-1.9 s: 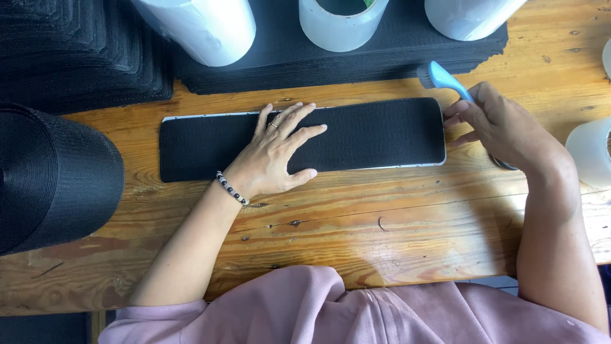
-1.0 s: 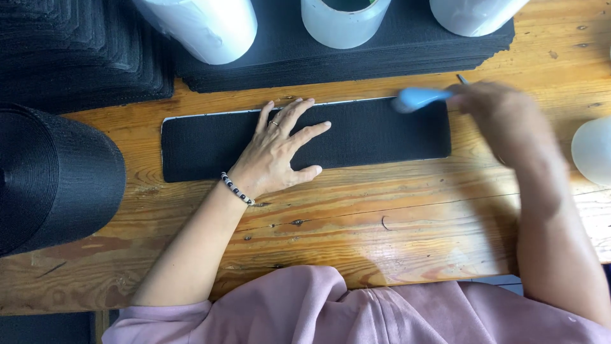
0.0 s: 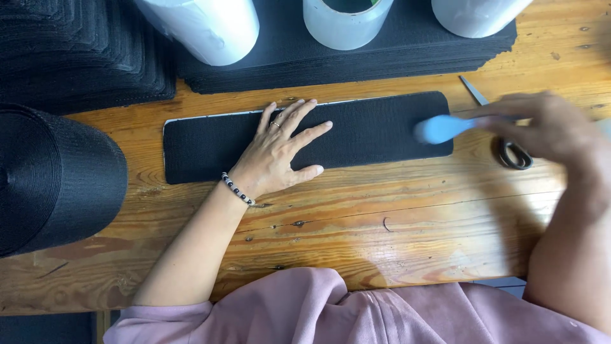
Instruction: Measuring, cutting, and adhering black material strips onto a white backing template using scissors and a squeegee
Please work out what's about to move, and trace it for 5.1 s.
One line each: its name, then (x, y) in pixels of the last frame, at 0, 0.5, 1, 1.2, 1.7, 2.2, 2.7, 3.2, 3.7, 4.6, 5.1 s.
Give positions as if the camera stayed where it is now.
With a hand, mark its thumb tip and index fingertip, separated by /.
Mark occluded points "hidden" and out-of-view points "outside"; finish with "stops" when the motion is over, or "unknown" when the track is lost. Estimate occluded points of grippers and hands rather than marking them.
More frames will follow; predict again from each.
light blue brush: (455, 126) (458, 123) (426, 102) (366, 138) (375, 116) (360, 123) (380, 136) (385, 148) (405, 146) (396, 108) (409, 112)
black material strip: (309, 139) (310, 138) (308, 137) (308, 137) (314, 140) (314, 137) (312, 135) (313, 135) (312, 136) (332, 137) (344, 132)
white printed backing template: (308, 137) (309, 136) (307, 136) (307, 136) (313, 141) (313, 138) (311, 135) (312, 136) (311, 136) (332, 138) (344, 132)
left hand: (321, 168)/(332, 124) (320, 168)/(332, 124) (320, 169)/(331, 125) (322, 170)/(332, 125) (330, 167)/(335, 116) (331, 170)/(326, 105) (330, 169)/(326, 103) (330, 169)/(325, 104) (330, 167)/(332, 118) (347, 171)/(348, 121) (279, 178)/(280, 119)
right hand: (478, 125)/(470, 118) (475, 121)/(471, 117) (440, 107)/(440, 100) (382, 139)/(381, 125) (390, 114)/(389, 107) (379, 121)/(375, 113) (402, 133)/(398, 126) (408, 145)/(401, 138) (429, 142)/(423, 138) (412, 112)/(416, 107) (421, 116)/(421, 114)

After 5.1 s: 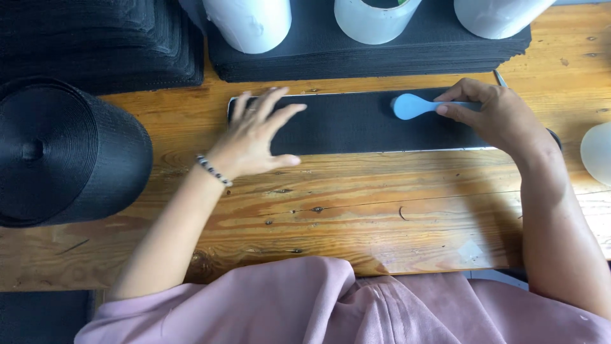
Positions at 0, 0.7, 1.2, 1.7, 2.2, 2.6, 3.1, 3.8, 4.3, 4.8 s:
light blue brush: (428, 106) (414, 93) (366, 89) (335, 106) (299, 134) (303, 90) (265, 107) (265, 124) (377, 105) (476, 82)
black material strip: (365, 122) (366, 117) (366, 114) (367, 115) (367, 119) (363, 121) (362, 115) (365, 118) (368, 119) (348, 110)
white printed backing template: (365, 122) (366, 122) (366, 119) (367, 120) (367, 124) (364, 126) (363, 121) (366, 123) (369, 124) (349, 116)
left hand: (300, 164)/(304, 107) (289, 153)/(291, 106) (289, 152)/(290, 106) (294, 153)/(288, 93) (295, 159)/(276, 80) (258, 158)/(249, 79) (253, 155)/(232, 66) (253, 157)/(250, 83) (258, 158)/(262, 106) (238, 154)/(242, 103)
right hand: (439, 109)/(439, 108) (425, 96)/(426, 90) (378, 99)/(376, 90) (345, 117)/(345, 108) (307, 127)/(308, 119) (311, 89)/(315, 87) (276, 108)/(279, 97) (281, 123)/(279, 111) (387, 113)/(388, 103) (484, 92)/(485, 88)

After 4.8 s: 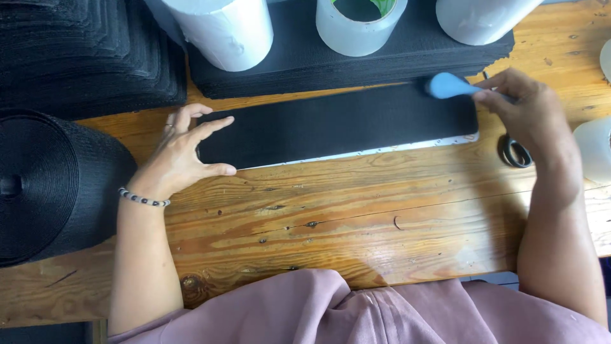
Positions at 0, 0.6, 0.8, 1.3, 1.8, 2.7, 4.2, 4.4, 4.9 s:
light blue brush: (463, 89) (435, 136) (498, 102) (494, 97) (479, 90) (448, 130) (423, 129) (425, 115) (506, 59)
black material strip: (338, 122) (327, 127) (330, 126) (334, 127) (330, 128) (327, 131) (256, 107) (266, 112) (342, 173)
white printed backing template: (339, 128) (329, 131) (333, 130) (338, 132) (334, 132) (331, 134) (328, 139) (340, 158) (345, 138)
left hand: (229, 173)/(230, 122) (218, 174)/(222, 121) (217, 173)/(221, 120) (234, 174)/(235, 118) (263, 171)/(271, 134) (256, 170)/(267, 139) (186, 117)/(185, 119) (177, 125)/(179, 129) (261, 169)/(261, 163)
right hand: (472, 98)/(473, 95) (459, 129)/(456, 131) (508, 105)/(512, 107) (505, 104)/(508, 99) (490, 98)/(491, 94) (467, 127)/(466, 124) (410, 191)/(432, 117) (416, 179)/(431, 105) (487, 99)/(491, 88)

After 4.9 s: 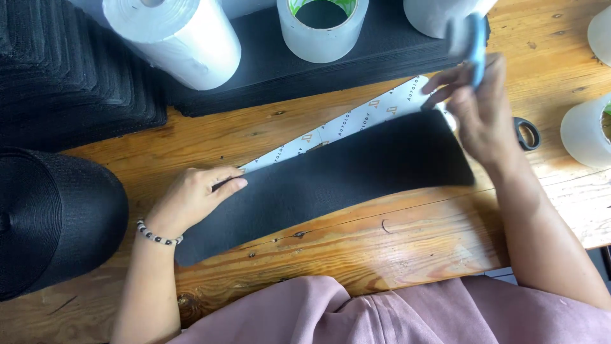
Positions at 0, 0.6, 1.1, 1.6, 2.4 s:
light blue brush: (474, 50) (440, 67) (421, 89) (430, 86) (404, 104)
black material strip: (325, 179) (301, 154) (281, 155) (277, 154) (277, 161)
white printed backing template: (325, 143) (323, 159) (298, 157) (293, 155) (291, 152)
left hand: (240, 182)/(242, 176) (252, 189)/(245, 141) (295, 187)/(289, 142) (370, 165)/(380, 130) (358, 166)/(360, 131)
right hand: (456, 93)/(464, 81) (424, 117)/(455, 95) (422, 131)/(439, 122) (448, 100)/(451, 105) (420, 110)/(419, 103)

